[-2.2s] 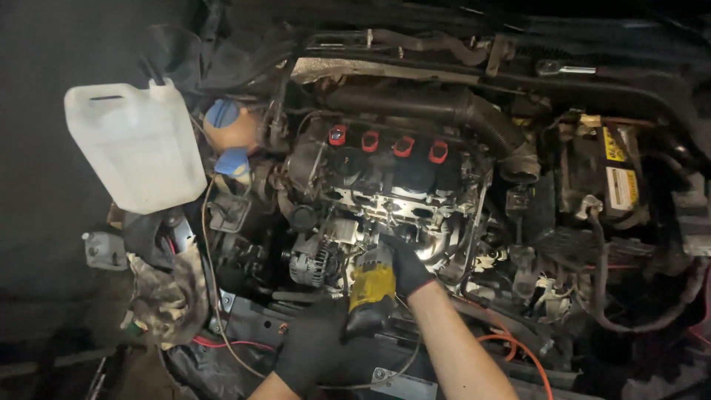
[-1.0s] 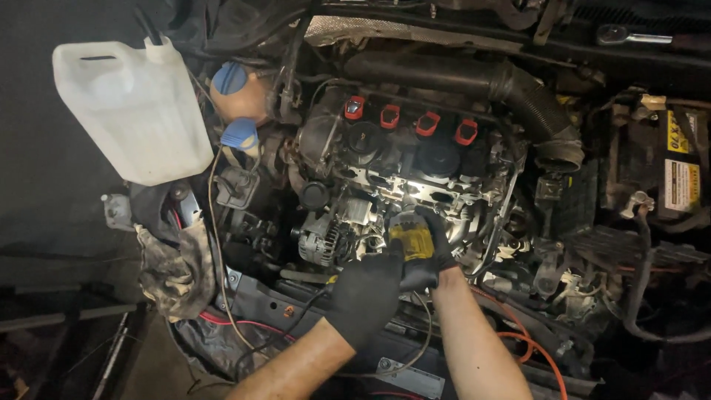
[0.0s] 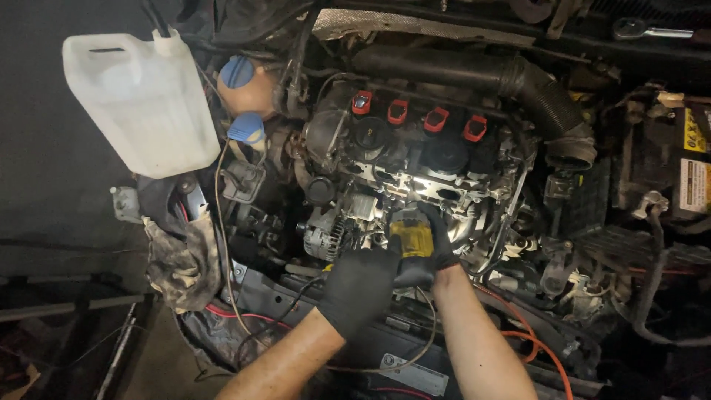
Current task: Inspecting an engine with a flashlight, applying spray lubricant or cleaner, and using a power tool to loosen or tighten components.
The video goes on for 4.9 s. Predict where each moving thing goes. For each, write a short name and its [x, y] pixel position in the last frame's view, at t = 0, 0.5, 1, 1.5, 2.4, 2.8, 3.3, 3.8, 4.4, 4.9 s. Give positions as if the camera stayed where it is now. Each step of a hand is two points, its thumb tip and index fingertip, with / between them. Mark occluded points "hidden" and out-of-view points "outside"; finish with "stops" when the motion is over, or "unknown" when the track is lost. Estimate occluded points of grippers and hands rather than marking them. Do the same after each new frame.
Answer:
yellow and black power drill: [412, 240] [395, 236] [399, 227] [400, 232] [398, 266] [408, 268] [414, 265] [407, 273] [416, 273] [415, 280]
left hand: [388, 263]/[386, 261] [371, 258]/[368, 246] [363, 250]/[369, 237] [367, 252]/[369, 243] [366, 287]/[379, 260] [380, 286]/[389, 262] [389, 283]/[395, 259] [379, 296]/[378, 267] [390, 302]/[386, 266] [381, 311]/[394, 278]
right hand: [415, 202]/[413, 204] [404, 203]/[388, 210] [408, 199]/[389, 203] [405, 199]/[387, 202] [400, 218]/[395, 231] [407, 216]/[403, 227] [411, 218]/[408, 228] [408, 220]/[407, 230] [407, 223]/[408, 233] [409, 227]/[409, 239]

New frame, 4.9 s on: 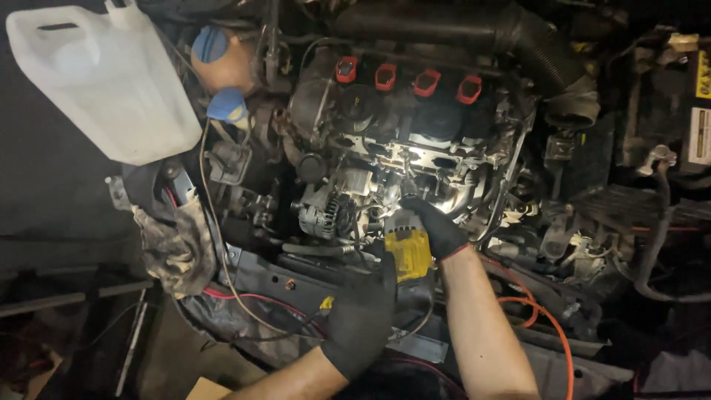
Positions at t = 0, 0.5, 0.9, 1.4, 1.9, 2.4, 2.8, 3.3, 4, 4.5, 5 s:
yellow and black power drill: [409, 254] [387, 239] [373, 221] [381, 225] [384, 235] [396, 245] [429, 241] [440, 244] [439, 234] [344, 231] [333, 202]
left hand: [375, 287]/[387, 254] [374, 290]/[362, 241] [346, 277]/[337, 227] [369, 279]/[353, 221] [366, 298]/[351, 245] [390, 306]/[359, 257] [444, 306]/[420, 241] [464, 302]/[437, 242] [460, 289]/[429, 231] [323, 258]/[310, 252] [299, 229]/[292, 214]
right hand: [402, 201]/[403, 213] [398, 188]/[382, 205] [394, 179]/[359, 197] [399, 184]/[369, 199] [398, 186]/[375, 203] [401, 184]/[379, 208] [377, 187]/[361, 211] [397, 204]/[383, 220] [402, 232]/[387, 243] [384, 222]/[369, 230] [370, 162]/[352, 170]

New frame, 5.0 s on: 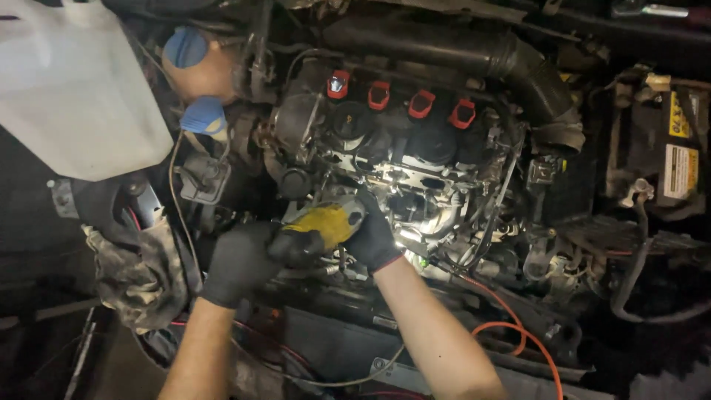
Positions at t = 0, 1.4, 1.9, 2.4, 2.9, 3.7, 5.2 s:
yellow and black power drill: [322, 224] [304, 226] [325, 242] [364, 239] [382, 238] [375, 242] [354, 241]
left hand: [284, 252]/[276, 234] [278, 242]/[272, 228] [284, 276]/[280, 249] [342, 288]/[325, 268] [372, 289]/[353, 269] [357, 275]/[341, 276] [319, 279]/[319, 262]
right hand: [364, 184]/[344, 192] [349, 194]/[333, 195] [363, 206]/[339, 209] [392, 195]/[363, 209] [401, 193]/[377, 210] [390, 197]/[374, 205] [384, 194]/[365, 210]

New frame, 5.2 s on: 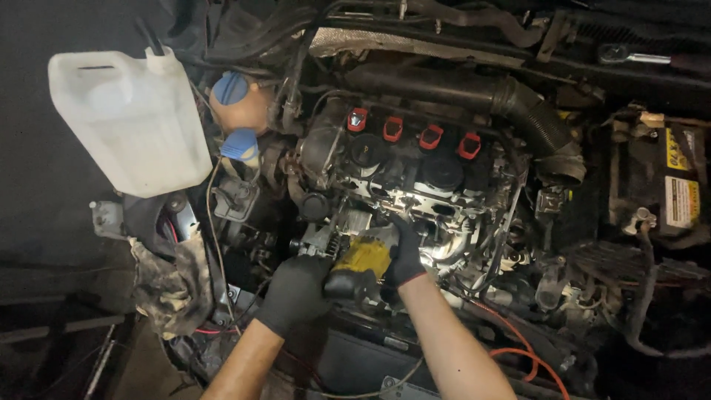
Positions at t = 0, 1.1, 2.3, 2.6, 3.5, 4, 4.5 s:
yellow and black power drill: [363, 259] [363, 249] [364, 256] [364, 259] [366, 263] [381, 261] [386, 258]
left hand: [329, 294]/[329, 278] [349, 297]/[333, 269] [349, 286]/[343, 261] [341, 289]/[347, 250] [344, 301]/[346, 258] [360, 302]/[361, 270] [369, 297]/[363, 281]
right hand: [392, 216]/[374, 230] [384, 209]/[371, 215] [387, 211]/[380, 218] [390, 211]/[388, 225] [393, 211]/[382, 225] [399, 219]/[380, 234] [404, 220]/[388, 232]

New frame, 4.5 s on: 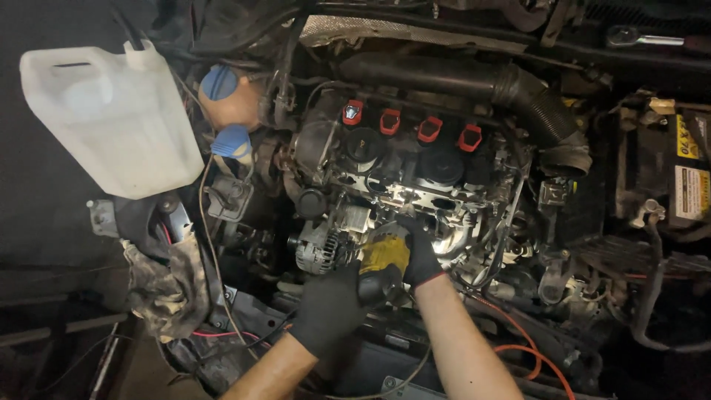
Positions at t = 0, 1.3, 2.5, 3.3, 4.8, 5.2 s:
yellow and black power drill: [384, 256] [360, 234] [379, 261] [384, 260] [408, 268] [396, 267]
left hand: [368, 295]/[361, 280] [335, 266]/[330, 233] [349, 291]/[348, 283] [350, 305]/[354, 289] [389, 314]/[388, 288] [374, 312]/[374, 283]
right hand: [403, 215]/[386, 228] [385, 195]/[357, 205] [394, 219]/[375, 233] [393, 215]/[377, 231] [407, 224]/[395, 240] [400, 220]/[393, 234]

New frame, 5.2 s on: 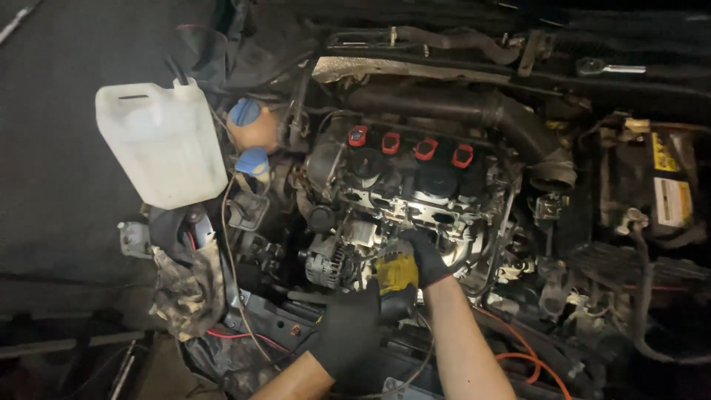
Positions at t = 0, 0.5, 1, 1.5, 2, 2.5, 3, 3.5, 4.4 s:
yellow and black power drill: [397, 273] [398, 270] [412, 267] [381, 270] [384, 269] [382, 273] [381, 272] [383, 272] [415, 265]
left hand: [376, 313]/[376, 286] [384, 314]/[379, 294] [395, 304]/[395, 284] [355, 304]/[357, 288] [354, 298]/[360, 282] [351, 296]/[358, 285] [352, 306]/[358, 287] [351, 301]/[358, 288] [428, 295]/[403, 289]
right hand: [401, 231]/[395, 244] [402, 233]/[391, 246] [412, 227]/[404, 238] [396, 229]/[381, 242] [396, 231]/[384, 242] [396, 220]/[380, 236] [393, 216]/[377, 232] [397, 234]/[380, 247] [415, 227]/[407, 237]

